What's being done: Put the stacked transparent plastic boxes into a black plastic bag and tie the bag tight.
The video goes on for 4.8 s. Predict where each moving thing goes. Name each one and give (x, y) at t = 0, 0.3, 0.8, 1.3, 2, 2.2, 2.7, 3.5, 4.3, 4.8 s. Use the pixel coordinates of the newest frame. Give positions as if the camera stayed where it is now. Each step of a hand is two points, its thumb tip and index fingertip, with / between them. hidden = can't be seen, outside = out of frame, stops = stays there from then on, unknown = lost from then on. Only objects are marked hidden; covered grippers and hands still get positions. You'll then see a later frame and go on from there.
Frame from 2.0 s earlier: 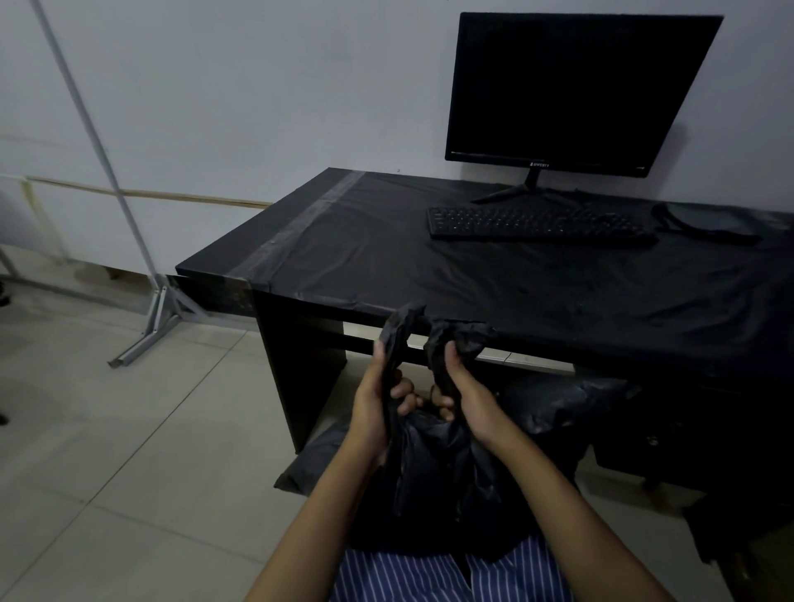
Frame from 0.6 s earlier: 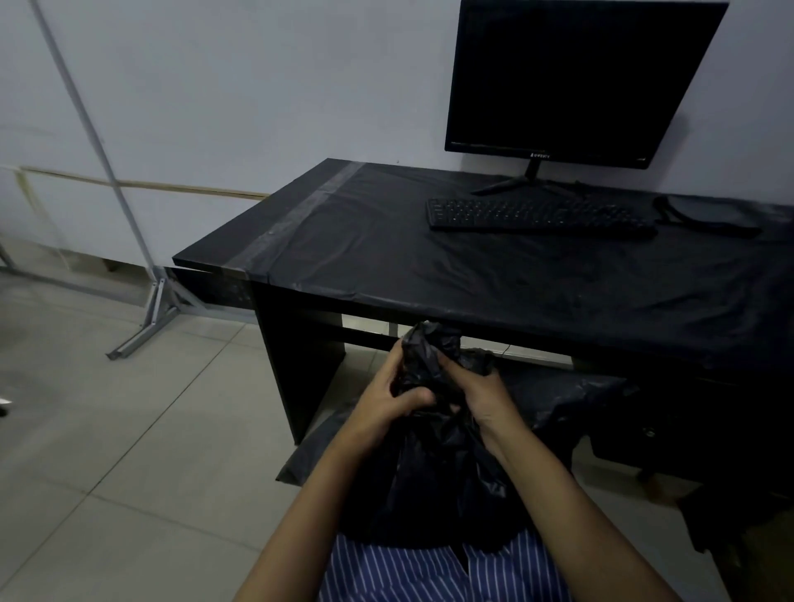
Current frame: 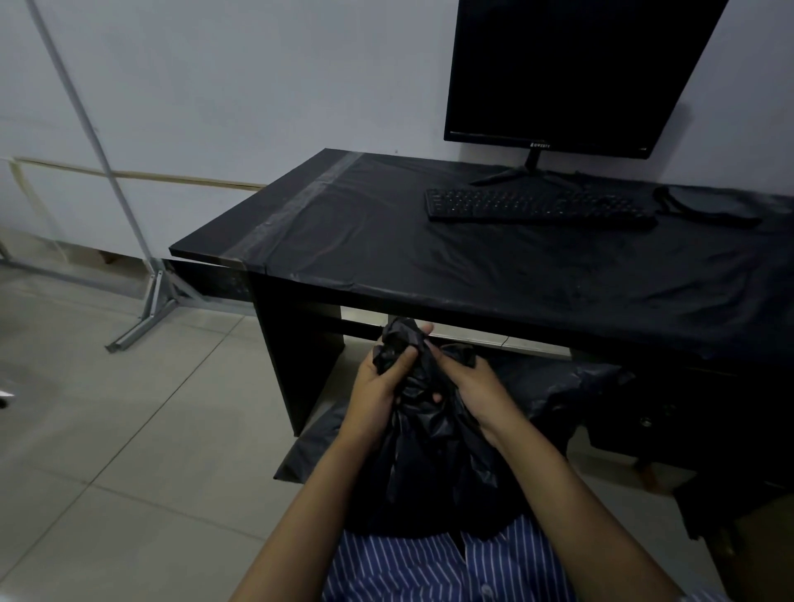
left hand: (417, 350)/(424, 333) (409, 344)/(404, 340) (406, 331)/(392, 354) (411, 330)/(392, 352) (391, 312)/(421, 346) (448, 375)/(446, 360) (427, 360)/(438, 353) (417, 362)/(428, 343) (456, 376)/(456, 329) (395, 336)/(406, 337)
right hand: (421, 343)/(412, 352) (426, 345)/(408, 358) (434, 346)/(437, 338) (409, 368)/(438, 374) (424, 356)/(456, 364) (445, 347)/(469, 355) (440, 343)/(458, 350) (448, 333)/(432, 348) (445, 347)/(431, 359) (432, 322)/(472, 357)

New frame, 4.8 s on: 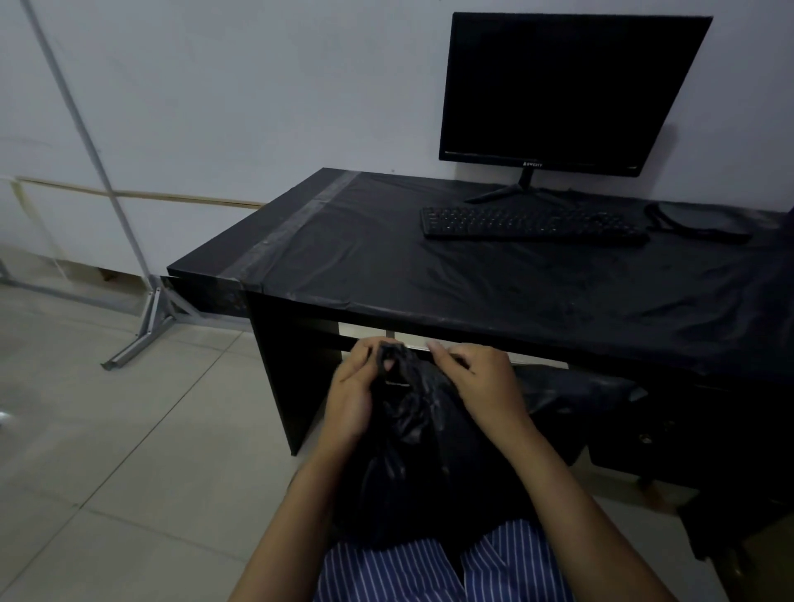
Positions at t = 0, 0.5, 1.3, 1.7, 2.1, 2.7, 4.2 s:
black plastic bag: (428, 459) (339, 404) (259, 455) (267, 471) (246, 468) (207, 458) (224, 462)
left hand: (391, 356)/(402, 356) (271, 305)/(286, 309) (169, 331)/(205, 338) (170, 316)/(178, 344) (113, 331)/(144, 349) (202, 345)/(198, 354) (195, 336)/(213, 373)
right hand: (428, 341)/(468, 377) (322, 310)/(352, 341) (256, 381)/(279, 410) (251, 351)/(250, 393) (232, 385)/(230, 427) (230, 365)/(225, 392) (197, 455)/(230, 354)

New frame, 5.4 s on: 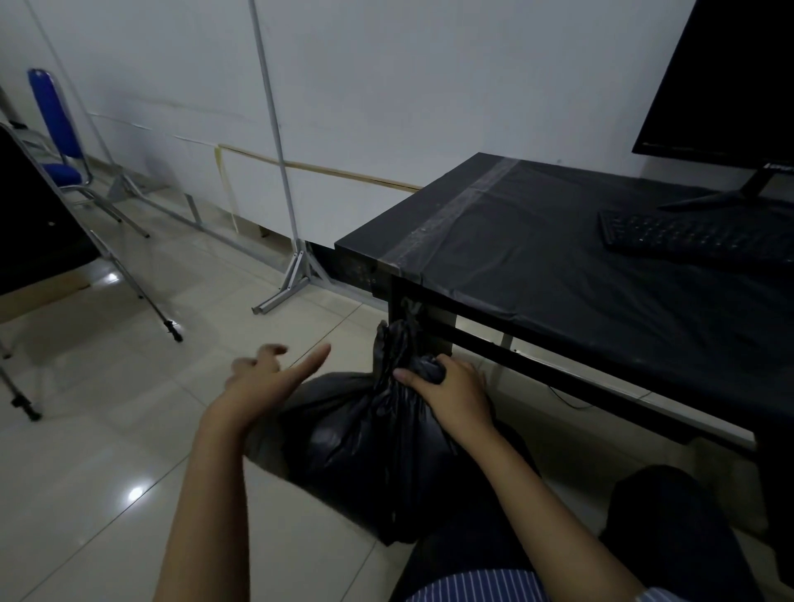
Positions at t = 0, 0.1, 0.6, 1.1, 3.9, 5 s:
black plastic bag: (372, 444) (376, 440) (396, 424) (416, 432) (323, 383) (377, 380)
left hand: (334, 348)/(289, 349) (328, 392)/(289, 373) (388, 360)/(373, 342) (409, 358)/(392, 369) (299, 364)/(305, 369) (366, 353)/(359, 363)
right hand: (392, 371)/(422, 384) (397, 364)/(424, 378) (414, 343)/(432, 353) (448, 341)/(437, 363) (327, 332)/(342, 334) (387, 358)/(401, 365)

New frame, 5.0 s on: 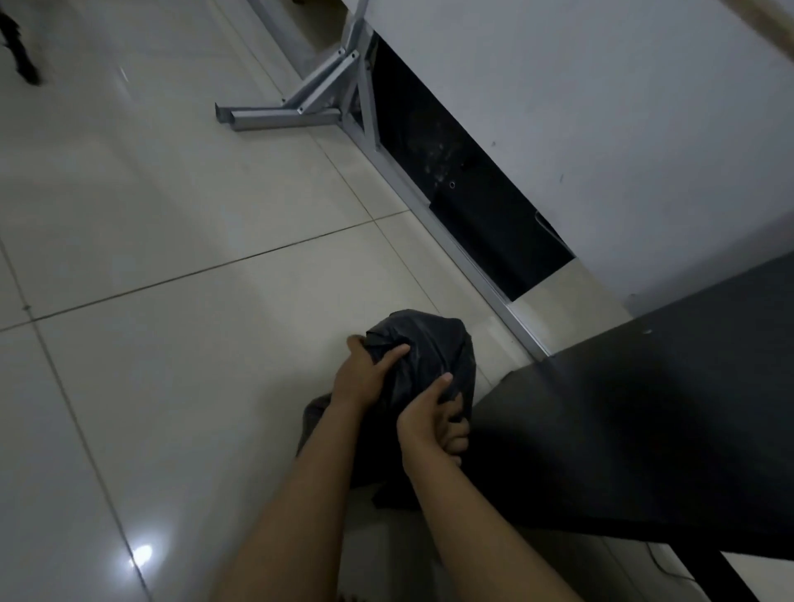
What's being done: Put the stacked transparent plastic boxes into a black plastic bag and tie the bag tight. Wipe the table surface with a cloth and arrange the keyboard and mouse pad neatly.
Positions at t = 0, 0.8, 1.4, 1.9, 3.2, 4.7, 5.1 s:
black plastic bag: (397, 391) (417, 380) (424, 378) (427, 378) hidden hidden hidden
left hand: (412, 343)/(381, 345) (387, 363)/(374, 371) (390, 314)/(398, 310) (372, 316)/(380, 323) unknown
right hand: (451, 379)/(461, 394) (439, 371)/(452, 362) (444, 373)/(461, 368) (420, 356)/(430, 356) unknown

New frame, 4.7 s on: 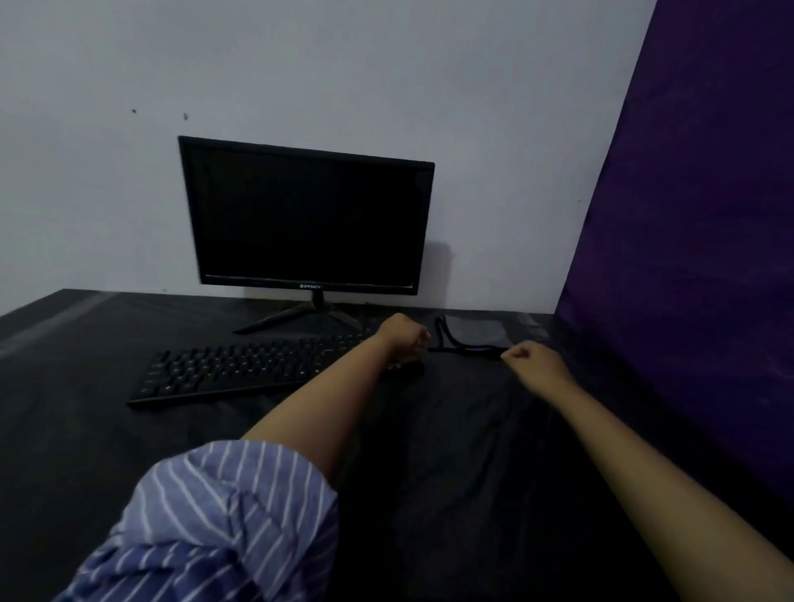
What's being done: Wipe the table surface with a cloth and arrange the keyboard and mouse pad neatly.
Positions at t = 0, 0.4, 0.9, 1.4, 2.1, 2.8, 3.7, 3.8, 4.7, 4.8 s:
gray and purple cloth: (474, 334) (474, 331) (476, 335) (482, 317) (431, 287) (280, 377) (223, 481) (213, 487) (259, 467) (280, 457)
left hand: (422, 334)/(424, 340) (443, 315)/(432, 322) (453, 321)/(428, 318) (463, 306)/(460, 302) (405, 248)/(412, 259) (231, 334)/(239, 349) (159, 427)/(145, 411) (159, 436)/(151, 405) (145, 445)/(155, 409) (145, 445)/(156, 410)
right hand: (509, 357)/(502, 360) (507, 336)/(501, 336) (497, 328)/(503, 336) (494, 309)/(501, 326) (472, 271)/(484, 269) (335, 335)/(342, 334) (221, 443)/(258, 416) (166, 477)/(234, 430) (221, 467)/(256, 429) (244, 454)/(278, 423)

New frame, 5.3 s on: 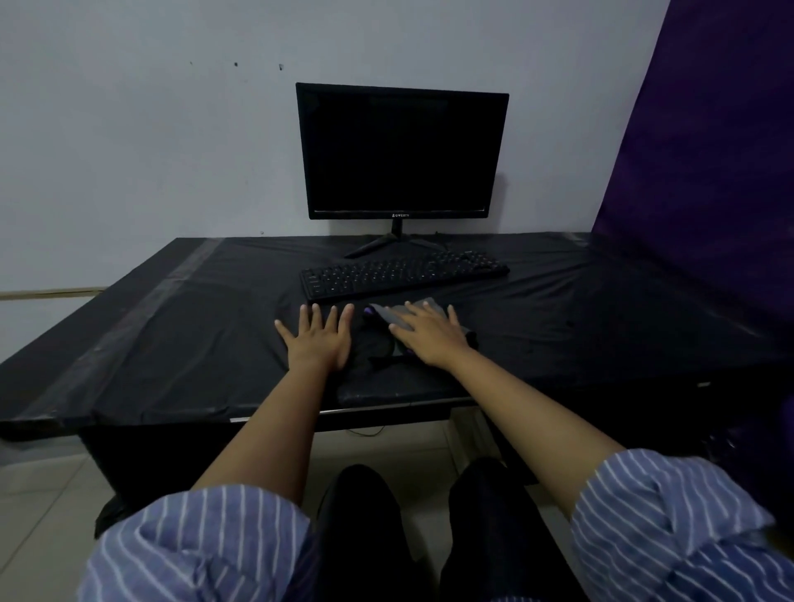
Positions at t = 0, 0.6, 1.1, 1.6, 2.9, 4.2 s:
gray and purple cloth: (416, 325) (404, 317) (432, 305) (380, 312) (400, 338) (454, 330)
left hand: (342, 320)/(337, 303) (341, 322)/(339, 299) (336, 320)/(335, 296) (328, 320)/(322, 289) (326, 313)/(316, 285) (325, 308)/(315, 290)
right hand: (391, 325)/(391, 305) (375, 318)/(377, 302) (411, 299)/(418, 292) (357, 313)/(361, 297) (377, 339)/(385, 320) (436, 327)/(440, 315)

